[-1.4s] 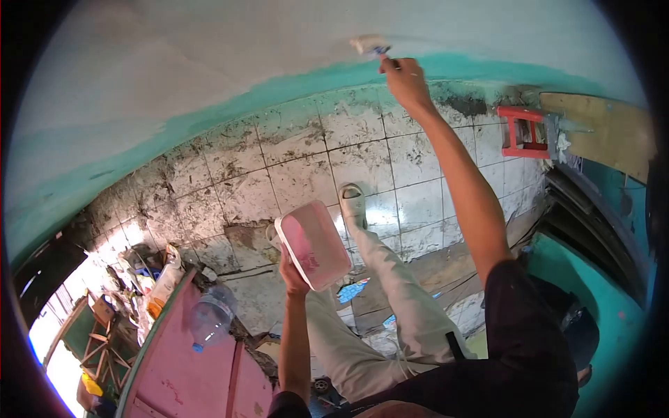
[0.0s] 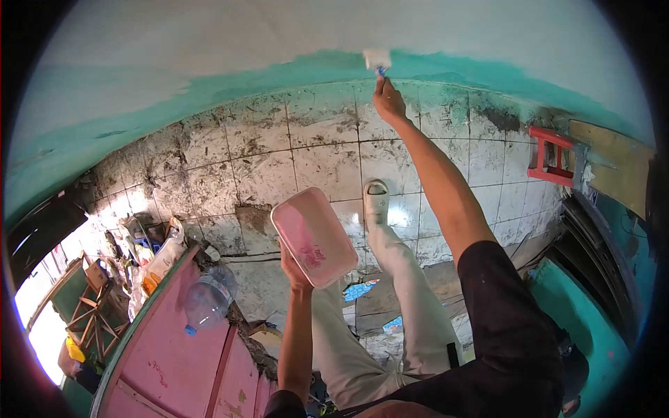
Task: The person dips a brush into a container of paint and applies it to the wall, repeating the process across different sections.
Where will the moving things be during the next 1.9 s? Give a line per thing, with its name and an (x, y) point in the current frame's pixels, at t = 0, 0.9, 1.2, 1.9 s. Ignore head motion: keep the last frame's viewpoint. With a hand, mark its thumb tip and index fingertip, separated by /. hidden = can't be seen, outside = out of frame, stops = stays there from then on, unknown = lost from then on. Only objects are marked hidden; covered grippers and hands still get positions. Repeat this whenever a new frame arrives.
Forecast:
small paintbrush: (378, 65) (376, 47) (366, 51) (347, 73)
pink plastic paint container: (314, 237) (279, 248) (280, 255) (266, 250)
left hand: (279, 239)/(298, 221) (238, 251)/(264, 230) (242, 256)/(266, 240) (227, 251)/(251, 232)
right hand: (378, 76)/(383, 78) (374, 64)/(374, 75) (370, 56)/(372, 81) (351, 73)/(356, 84)

